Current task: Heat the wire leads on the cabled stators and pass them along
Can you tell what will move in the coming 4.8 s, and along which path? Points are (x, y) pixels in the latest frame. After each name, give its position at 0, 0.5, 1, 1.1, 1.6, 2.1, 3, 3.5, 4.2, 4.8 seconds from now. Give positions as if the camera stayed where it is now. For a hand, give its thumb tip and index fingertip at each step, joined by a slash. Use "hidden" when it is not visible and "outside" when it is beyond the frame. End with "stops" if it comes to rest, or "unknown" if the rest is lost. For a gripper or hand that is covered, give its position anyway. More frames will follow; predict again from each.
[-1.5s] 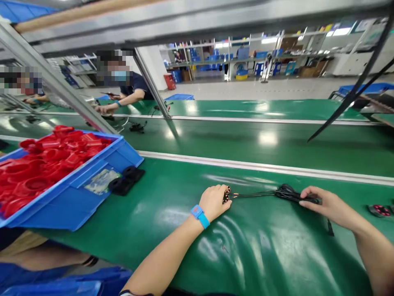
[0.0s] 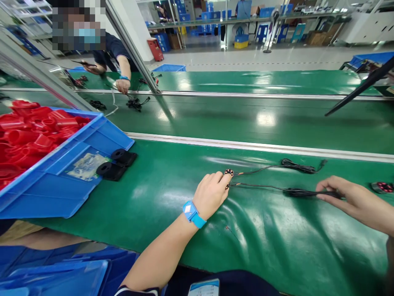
copper-wound stator with black cable: (227, 187) (232, 188) (240, 190) (241, 190) (239, 189) (243, 191) (240, 186) (239, 185) (239, 187) (237, 183)
left hand: (224, 186)/(229, 180) (233, 195)/(233, 185) (238, 198)/(237, 191) (239, 198)/(238, 192) (238, 197)/(237, 191) (240, 201)/(242, 195) (240, 201)/(241, 192) (240, 199)/(241, 192) (240, 201)/(242, 193) (238, 202)/(243, 202)
right hand: (318, 196)/(318, 191) (334, 201)/(333, 195) (296, 195)/(294, 188) (269, 201)/(265, 186) (249, 198)/(248, 197) (249, 194)/(250, 201) (251, 203)/(251, 203) (250, 203)/(250, 202) (250, 205)/(252, 207) (256, 200)/(247, 194)

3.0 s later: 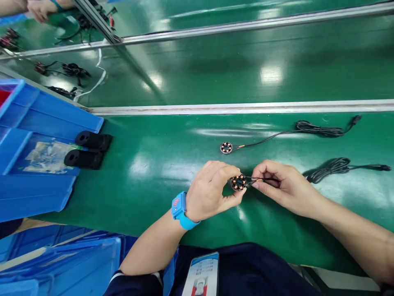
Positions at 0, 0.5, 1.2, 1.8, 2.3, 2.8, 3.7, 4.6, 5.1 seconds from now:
copper-wound stator with black cable: (238, 183) (238, 183) (239, 184) (232, 175) (233, 176) (224, 169) (232, 180) (239, 181) (237, 176)
left hand: (241, 184)/(242, 176) (241, 183)/(241, 176) (241, 184)/(243, 177) (238, 184)/(245, 183) (238, 185)/(244, 186) (228, 177)/(236, 177) (236, 184)/(239, 176) (247, 190)/(246, 176) (245, 179)/(244, 175)
right hand: (255, 184)/(255, 184) (254, 186)/(254, 183) (254, 188)/(257, 189) (262, 181)/(250, 174) (259, 179)/(250, 170) (267, 173)/(262, 173) (250, 182)/(241, 172) (258, 174)/(248, 167) (252, 175)/(244, 159)

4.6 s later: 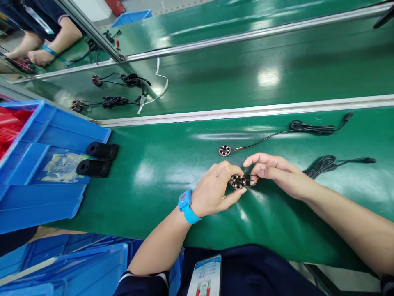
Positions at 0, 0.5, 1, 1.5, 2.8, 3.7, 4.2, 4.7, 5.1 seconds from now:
copper-wound stator with black cable: (238, 181) (236, 176) (232, 174) stops
copper-wound stator with black cable: (225, 150) (225, 150) (225, 150) (225, 150) (228, 159) (228, 158) (232, 158) (232, 157) (227, 158)
left hand: (246, 189)/(243, 176) (244, 179)/(242, 175) (242, 178)/(237, 174) (235, 181)/(232, 177) (231, 164)/(230, 159) (235, 182)/(232, 175) (235, 161)/(233, 161) (237, 158)/(234, 160) (233, 184)/(232, 175)
right hand: (254, 173)/(245, 167) (250, 174)/(242, 160) (254, 175)/(245, 162) (265, 175)/(260, 165) (239, 150)/(234, 145) (281, 133)/(283, 128) (297, 144)/(297, 135) (245, 153)/(243, 154) (283, 139)/(287, 132)

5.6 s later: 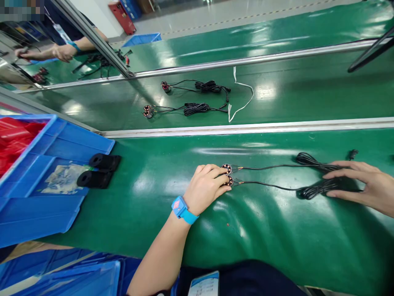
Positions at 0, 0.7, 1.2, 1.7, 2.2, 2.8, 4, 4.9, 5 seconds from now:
pair of copper stators with black cables: (148, 111) (148, 111) (148, 111) (158, 104) (168, 98) (236, 139) (231, 154) stops
pair of red stators with black cables: (166, 86) (166, 86) (166, 86) (166, 86) (166, 86) (166, 86) (214, 74) (243, 47) (245, 46)
left hand: (231, 188)/(228, 183) (236, 189)/(235, 180) (235, 189)/(231, 185) (178, 122)/(169, 110) (180, 116)/(178, 115) (237, 154)/(237, 151) (223, 163)/(226, 153) (240, 110)/(240, 96) (243, 111)/(245, 97)
right hand: (329, 195)/(324, 178) (342, 181)/(340, 168) (246, 117)/(246, 110) (225, 113)/(225, 101) (234, 103)/(230, 98) unknown

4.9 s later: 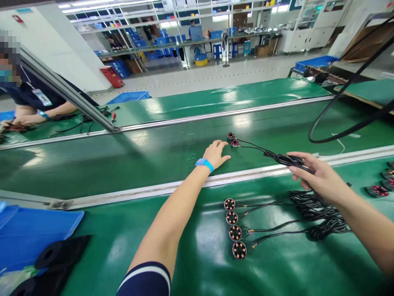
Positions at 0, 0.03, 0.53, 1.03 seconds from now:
pair of red stators with black cables: (233, 140) (236, 140) (254, 141) (263, 139)
left hand: (229, 157)/(227, 144) (232, 157)/(231, 145) (247, 149)/(246, 147) (250, 149)/(250, 146)
right hand: (289, 167)/(287, 154) (294, 168)/(292, 155) (321, 165)/(318, 161) (332, 164)/(332, 156)

